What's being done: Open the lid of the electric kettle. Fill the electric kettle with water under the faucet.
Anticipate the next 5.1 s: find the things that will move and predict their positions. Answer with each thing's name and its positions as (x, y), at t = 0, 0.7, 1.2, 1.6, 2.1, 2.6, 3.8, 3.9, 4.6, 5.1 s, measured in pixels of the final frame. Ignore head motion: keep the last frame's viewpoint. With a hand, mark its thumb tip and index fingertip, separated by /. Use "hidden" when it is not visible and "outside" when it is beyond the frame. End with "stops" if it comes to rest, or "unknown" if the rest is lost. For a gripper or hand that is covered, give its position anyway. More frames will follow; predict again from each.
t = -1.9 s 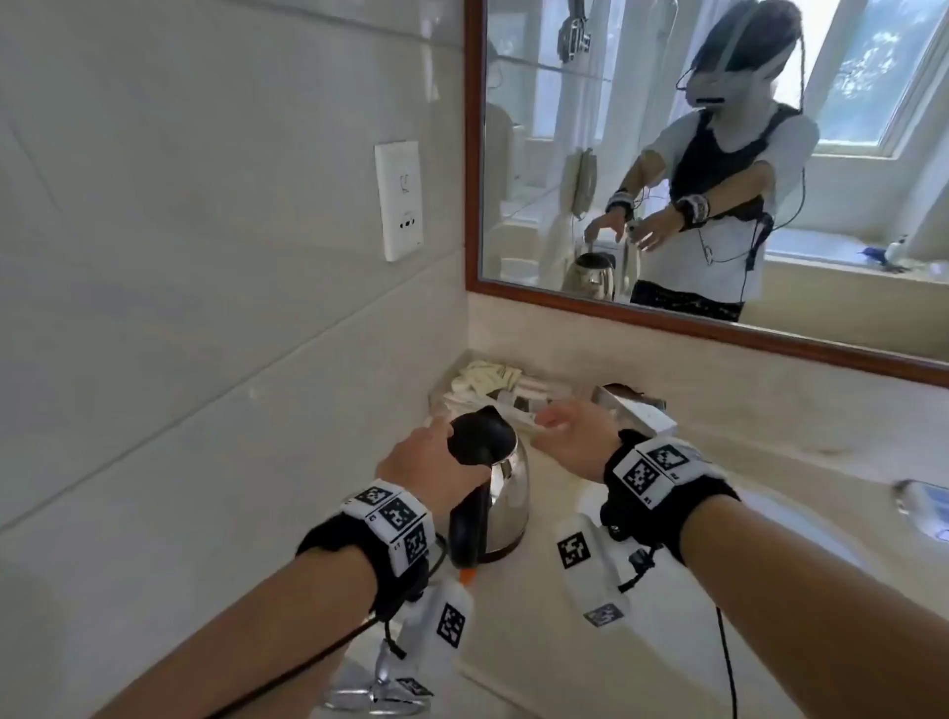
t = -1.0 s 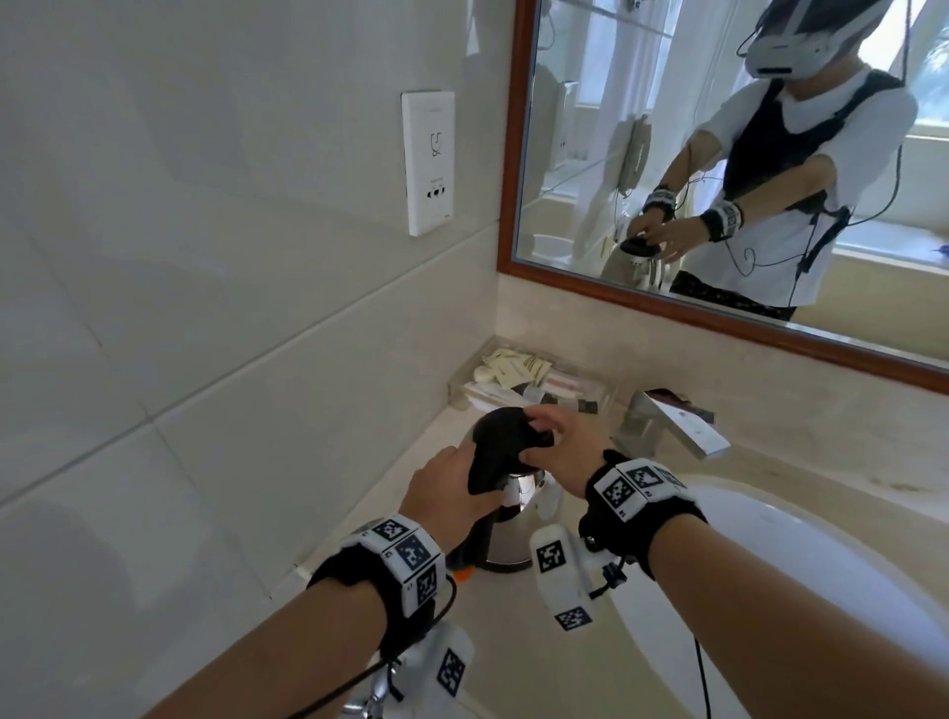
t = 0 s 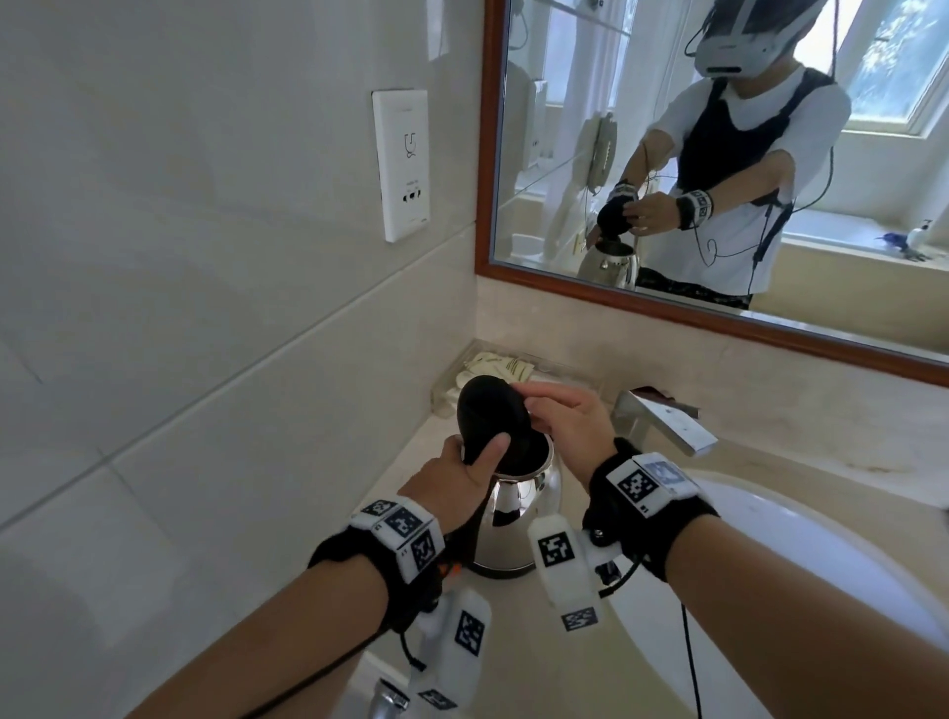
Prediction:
steel electric kettle with black lid and handle: (506, 497) (504, 502) (567, 513) (685, 518) (713, 529) (719, 522) (723, 509) stops
left hand: (509, 425)/(479, 453) (493, 419)/(485, 497) (553, 431)/(571, 504) (666, 447)/(672, 507) (679, 475)/(696, 532) (705, 467)/(693, 526) (687, 451)/(703, 508) (691, 452)/(712, 512) (685, 440)/(693, 501) (676, 436)/(684, 492)
right hand: (529, 401)/(504, 384) (532, 414)/(497, 388) (649, 443)/(606, 415) (782, 436)/(761, 429) (688, 419)/(690, 421) (692, 414)/(694, 425) (721, 417)/(694, 421) (719, 410)/(697, 414) (720, 397)/(688, 429) (724, 402)/(710, 419)

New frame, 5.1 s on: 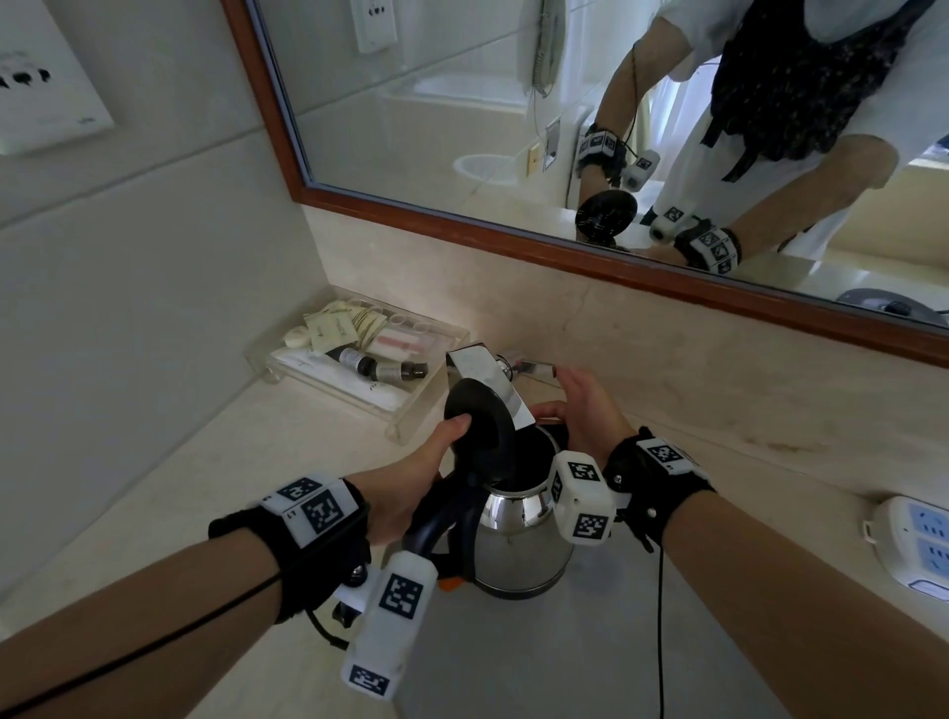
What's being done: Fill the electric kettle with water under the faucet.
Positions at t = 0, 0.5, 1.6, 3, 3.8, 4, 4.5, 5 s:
right hand: (560, 367)/(536, 391) (561, 368)/(536, 389) (564, 362)/(542, 390) (564, 369)/(545, 391) (568, 391)/(541, 387) (562, 387)/(527, 422) (563, 368)/(513, 407) (574, 361)/(531, 414)

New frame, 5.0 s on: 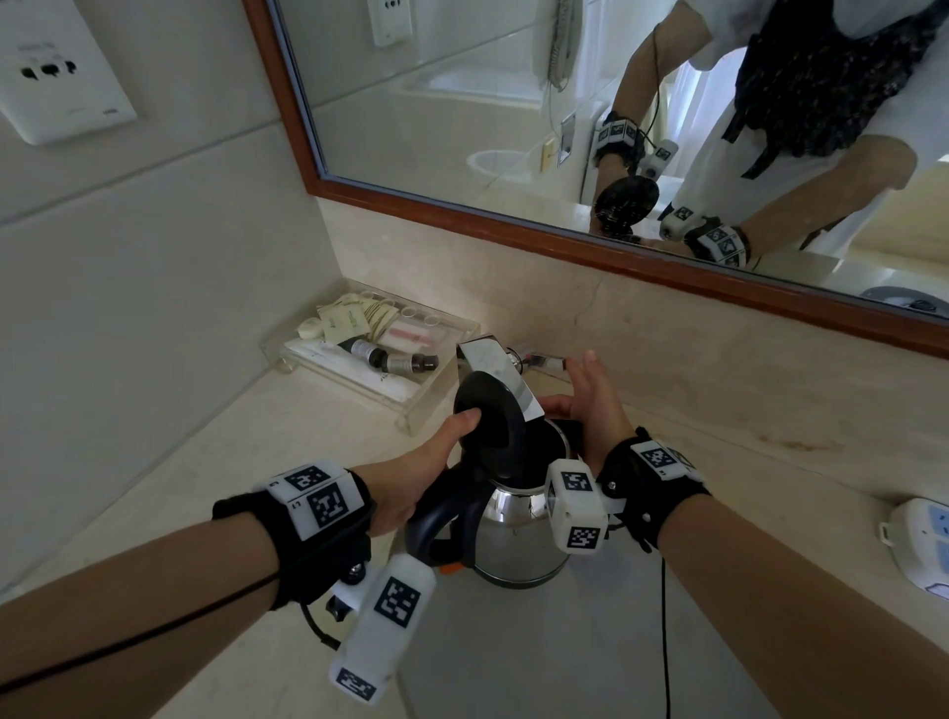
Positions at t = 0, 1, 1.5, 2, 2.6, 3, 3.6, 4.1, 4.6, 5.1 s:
right hand: (585, 354)/(542, 406) (591, 351)/(565, 360) (585, 361)/(563, 363) (577, 372)/(549, 388) (577, 369)/(542, 379) (572, 366)/(560, 396) (579, 369)/(551, 382) (577, 371)/(552, 373) (574, 370)/(540, 388) (577, 370)/(552, 387)

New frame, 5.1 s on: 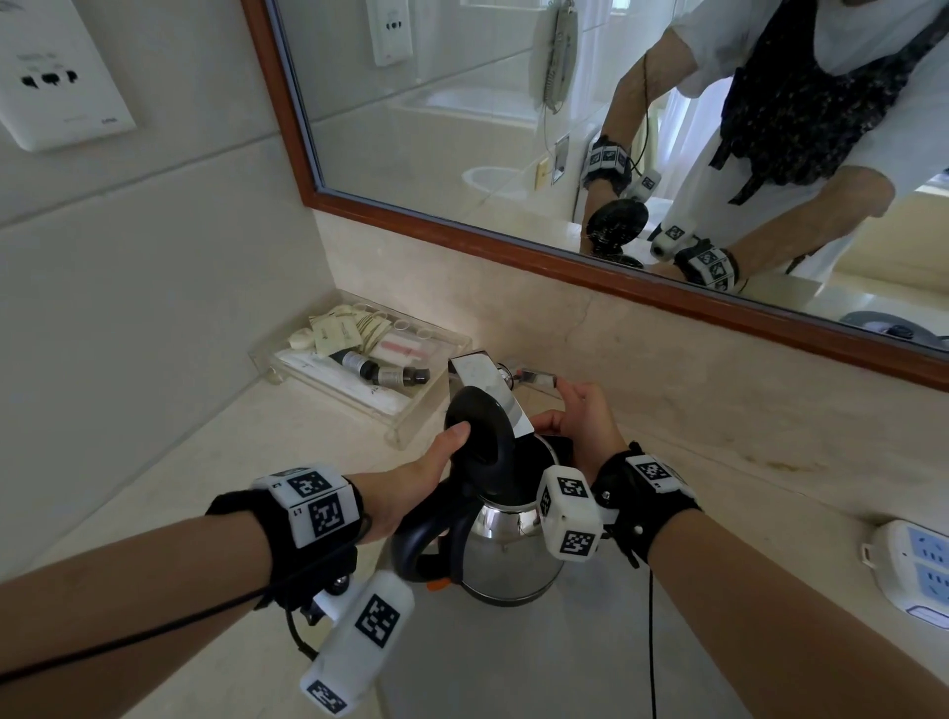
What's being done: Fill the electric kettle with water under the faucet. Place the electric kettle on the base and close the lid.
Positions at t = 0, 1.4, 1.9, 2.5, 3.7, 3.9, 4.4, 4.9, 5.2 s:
steel electric kettle with black lid and handle: (501, 519) (501, 519) (501, 519) (504, 518) outside outside outside hidden outside
chrome faucet lever: (540, 381) (540, 381) (541, 380) (532, 383) (522, 388) stops
left hand: (462, 423)/(473, 488) (466, 423)/(475, 490) (463, 421)/(473, 464) (476, 422)/(491, 472) (588, 601)/(572, 680) outside outside unknown
right hand: (567, 387)/(542, 403) (565, 387)/(541, 402) (566, 391)/(547, 403) (568, 392)/(534, 394) (839, 561)/(712, 526) outside/(780, 659) outside unknown

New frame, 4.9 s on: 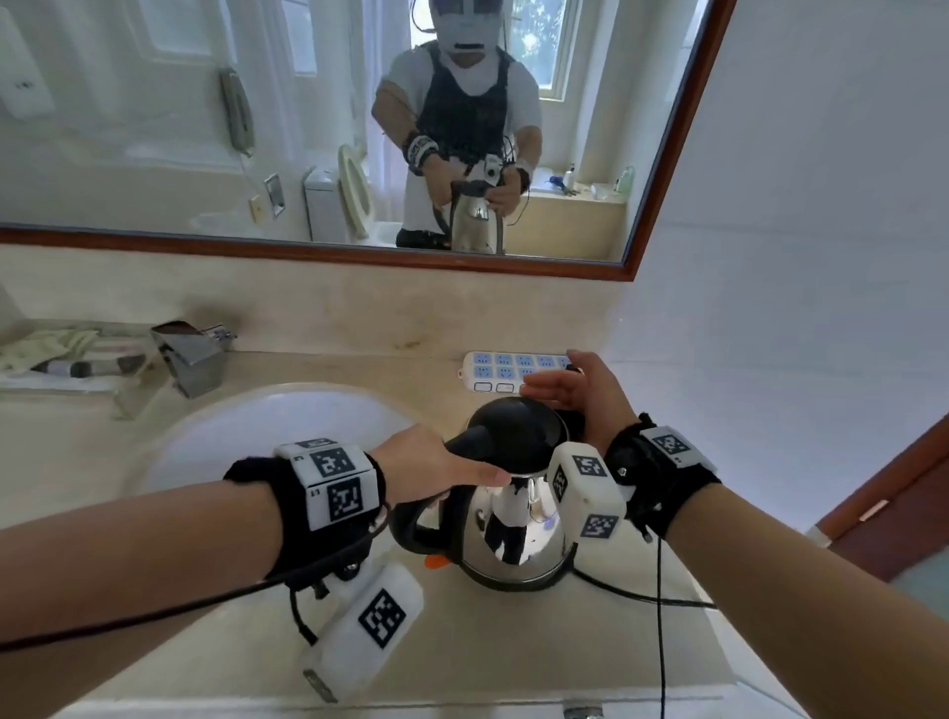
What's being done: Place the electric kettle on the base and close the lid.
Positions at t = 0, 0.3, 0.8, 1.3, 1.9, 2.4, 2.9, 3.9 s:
steel electric kettle with black lid and handle: (507, 495) (529, 490) (544, 493) (550, 497) (549, 488) (547, 486) (547, 489) (546, 501)
left hand: (507, 476)/(452, 488) (530, 470)/(479, 485) (550, 485)/(520, 501) (555, 478)/(527, 507) (572, 450)/(561, 494) (569, 456)/(566, 484) (523, 398)/(497, 430) (531, 421)/(502, 430)
right hand: (557, 357)/(520, 386) (562, 362)/(529, 390) (561, 369)/(542, 395) (546, 400)/(555, 387) (548, 387)/(550, 388) (545, 393)/(543, 393) (545, 392)/(536, 402) (549, 422)/(542, 429)

